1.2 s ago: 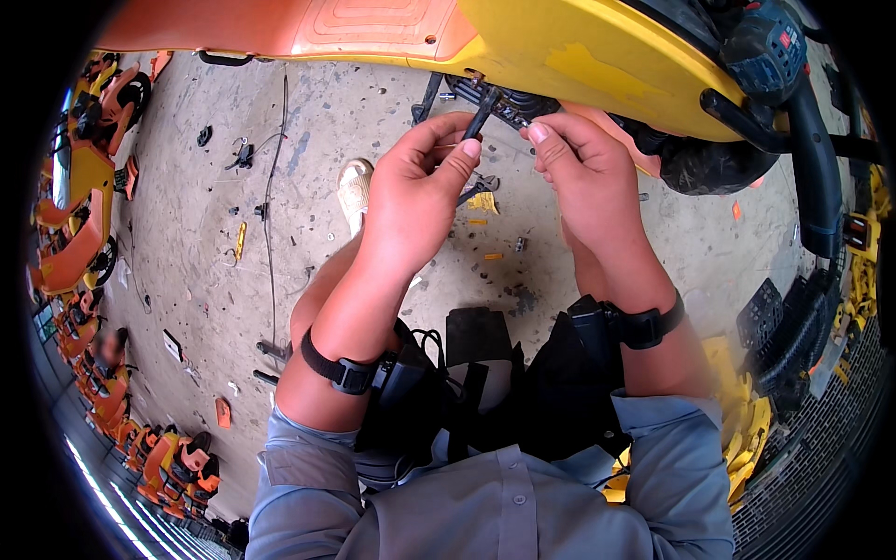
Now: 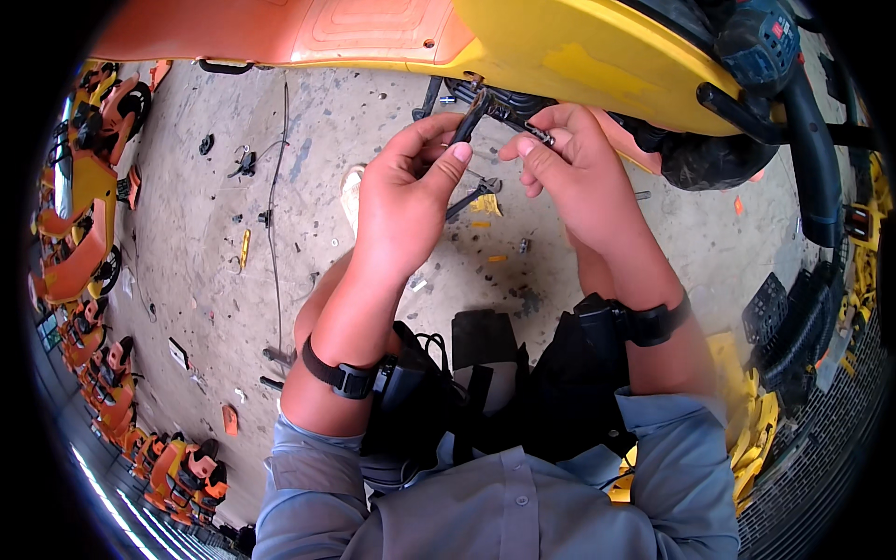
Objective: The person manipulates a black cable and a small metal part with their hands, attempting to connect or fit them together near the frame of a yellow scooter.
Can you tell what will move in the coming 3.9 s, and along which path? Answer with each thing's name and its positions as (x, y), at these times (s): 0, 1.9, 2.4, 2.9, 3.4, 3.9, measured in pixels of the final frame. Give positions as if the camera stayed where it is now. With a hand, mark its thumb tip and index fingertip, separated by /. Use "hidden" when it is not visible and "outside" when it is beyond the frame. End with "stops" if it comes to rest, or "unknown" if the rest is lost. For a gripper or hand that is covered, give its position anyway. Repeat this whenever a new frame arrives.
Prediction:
right hand: (526, 136)/(526, 127) (518, 130)/(521, 132) (518, 137)/(521, 139) (512, 147)/(512, 147) (514, 149)/(523, 144) (534, 135)/(520, 153)

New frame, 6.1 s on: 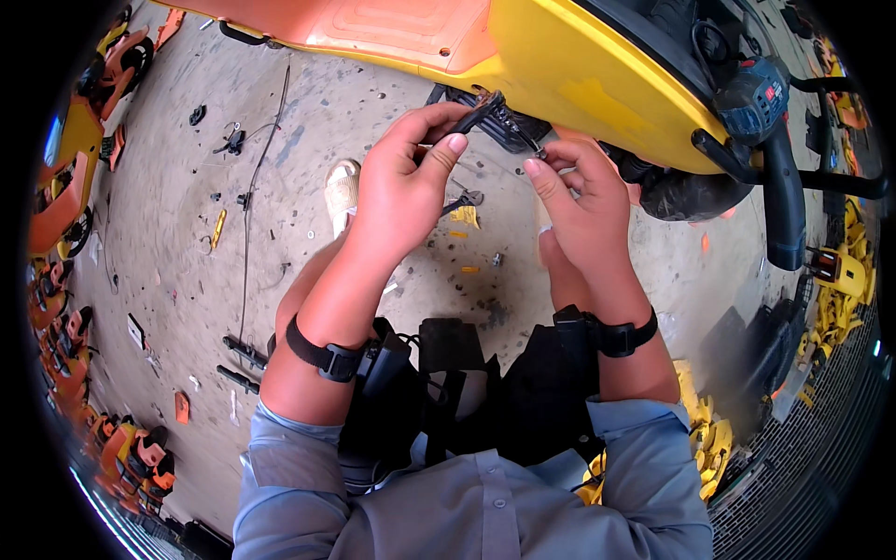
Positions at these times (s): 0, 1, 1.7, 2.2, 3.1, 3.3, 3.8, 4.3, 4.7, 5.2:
black metal crank arm with threaded bolt: (470, 119) (481, 130) (487, 138) (496, 148) (528, 177) (535, 180) (537, 173) (503, 151) (511, 152) (501, 151)
left hand: (459, 140)/(462, 114) (469, 152)/(469, 132) (478, 160)/(478, 139) (492, 169)/(497, 139) (472, 185)/(511, 158) (478, 189)/(519, 159) (491, 183)/(517, 153) (504, 171)/(493, 150) (513, 171)/(505, 166) (501, 173)/(499, 153)
right hand: (527, 169)/(542, 154) (525, 162)/(537, 151) (529, 162)/(530, 155) (561, 157)/(541, 162) (565, 180)/(531, 177) (568, 180)/(531, 171) (566, 176)/(527, 163) (556, 146)/(538, 148) (554, 150)/(553, 142) (552, 156)/(536, 171)

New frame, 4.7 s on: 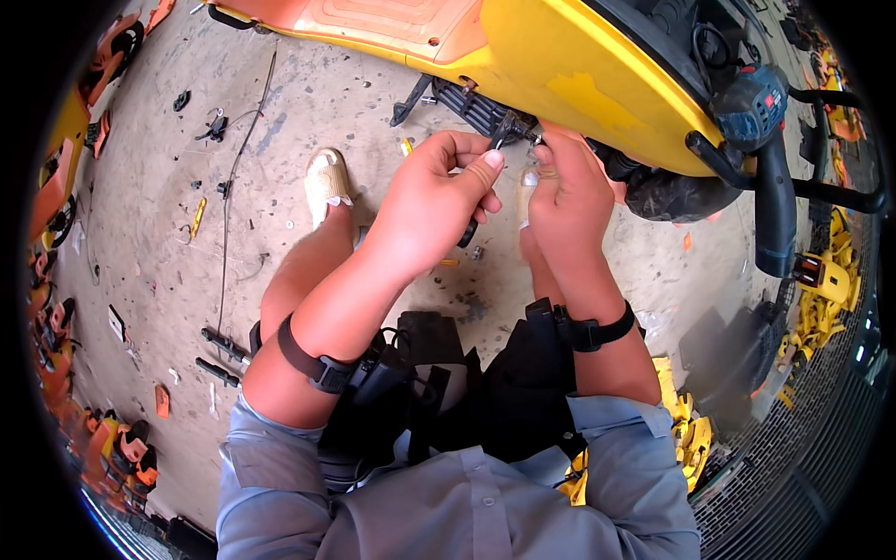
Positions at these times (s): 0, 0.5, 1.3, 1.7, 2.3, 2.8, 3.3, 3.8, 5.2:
black metal crank arm with threaded bolt: (497, 144) (487, 144) (487, 146) (460, 142) (466, 147) (476, 156) (486, 164) (489, 174) (478, 166)
left hand: (499, 164)/(490, 159) (486, 166)/(484, 145) (491, 158)/(496, 151) (463, 159)/(469, 128) (471, 165)/(479, 130) (481, 173)/(491, 146) (488, 188)/(492, 160) (499, 193)/(503, 176) (488, 186)/(487, 155)
right hand: (542, 144)/(542, 136) (540, 150)/(522, 165) (537, 143)/(537, 136) (525, 155)/(507, 172) (532, 162)/(515, 186) (537, 164)/(518, 182) (532, 169)/(520, 183) (543, 159)/(533, 175) (534, 180)/(516, 210)

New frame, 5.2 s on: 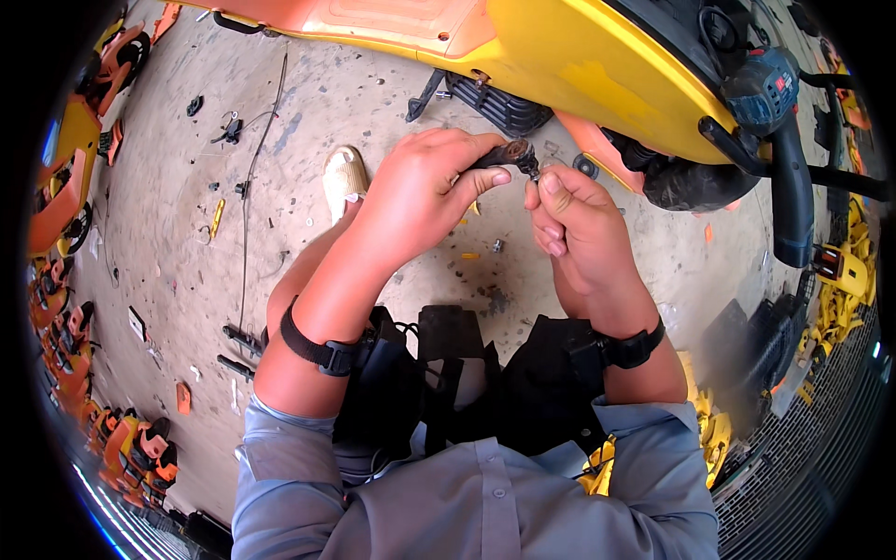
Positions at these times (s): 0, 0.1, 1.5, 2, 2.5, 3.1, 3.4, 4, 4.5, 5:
left hand: (501, 178)/(499, 147) (511, 182)/(506, 153) (493, 158)/(499, 135) (492, 175)/(491, 154) (503, 168)/(504, 160) (491, 171)/(493, 158) (486, 171)/(489, 164) (495, 168)/(493, 145) (499, 175)/(503, 146) (473, 128)/(470, 109)
right hand: (547, 171)/(531, 201) (553, 167)/(538, 194) (534, 167)/(523, 190) (531, 162)/(527, 175) (537, 165)/(526, 182) (525, 167)/(518, 186) (526, 171)/(521, 189) (549, 158)/(532, 175) (566, 157)/(544, 178) (540, 175)/(533, 189)

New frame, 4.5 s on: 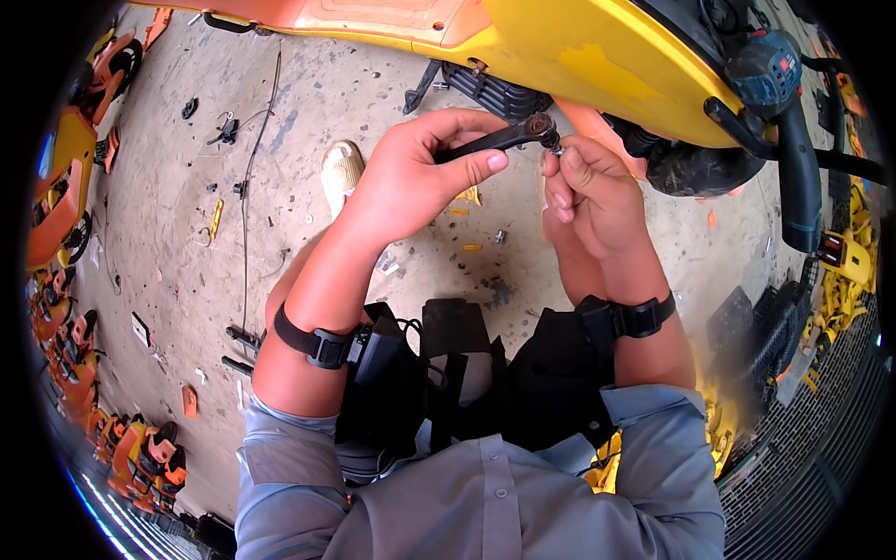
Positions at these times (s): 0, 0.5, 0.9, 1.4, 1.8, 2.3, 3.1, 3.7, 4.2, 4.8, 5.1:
black metal crank arm with threaded bolt: (496, 140) (496, 156) (542, 139) (530, 140) (515, 132) (505, 84) (471, 109) (487, 108) (478, 108) (471, 117) (455, 113)
left hand: (500, 163)/(503, 132) (471, 115)/(467, 97) (449, 102)/(442, 76) (445, 58)/(441, 26) (438, 101)/(432, 85) (435, 113)/(405, 88) (471, 120)/(469, 105) (484, 131)/(477, 118) (476, 127)/(472, 108) (474, 143)/(463, 122) (458, 126)/(459, 102)
right hand: (568, 142)/(545, 164) (542, 162)/(535, 176) (558, 142)/(557, 150) (553, 150)/(553, 163) (547, 141)/(547, 155) (544, 97)/(533, 115) (540, 120)/(527, 147) (539, 103)/(528, 120) (531, 109)/(518, 119) (520, 114)/(502, 130) (527, 124)/(503, 155)

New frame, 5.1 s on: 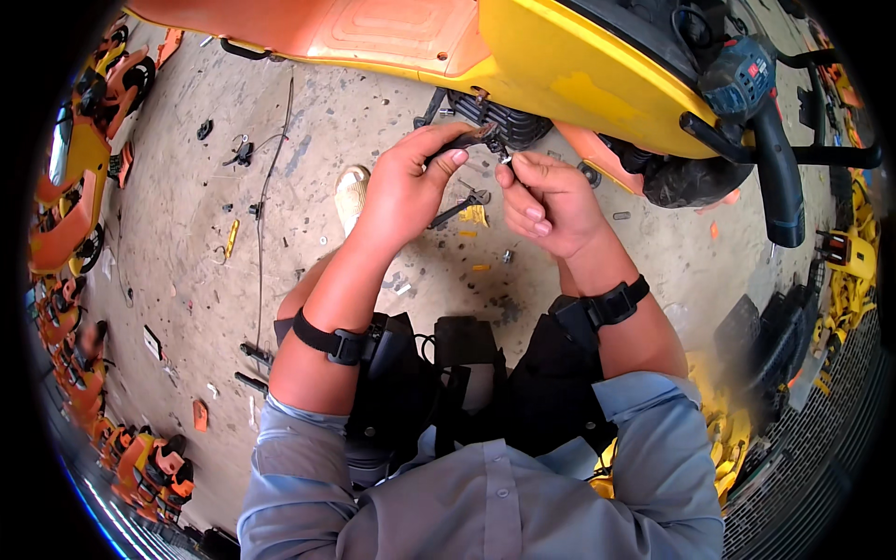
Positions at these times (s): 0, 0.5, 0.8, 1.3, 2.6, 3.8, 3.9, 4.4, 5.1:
black metal crank arm with threaded bolt: (461, 141) (469, 144) (484, 148) (481, 151) (462, 155) (473, 154) (468, 153) (474, 152) (471, 145)
left hand: (463, 153)/(464, 130) (474, 156)/(479, 130) (490, 171)/(479, 145) (486, 176)/(479, 159) (464, 170)/(466, 142) (478, 169)/(469, 144) (477, 165)/(466, 146) (482, 166)/(476, 162) (478, 161)/(476, 162)
right hand: (524, 150)/(504, 178) (522, 163)/(503, 193) (527, 144)/(526, 143) (525, 145)/(518, 152) (522, 161)/(508, 157) (515, 155)/(510, 150) stops

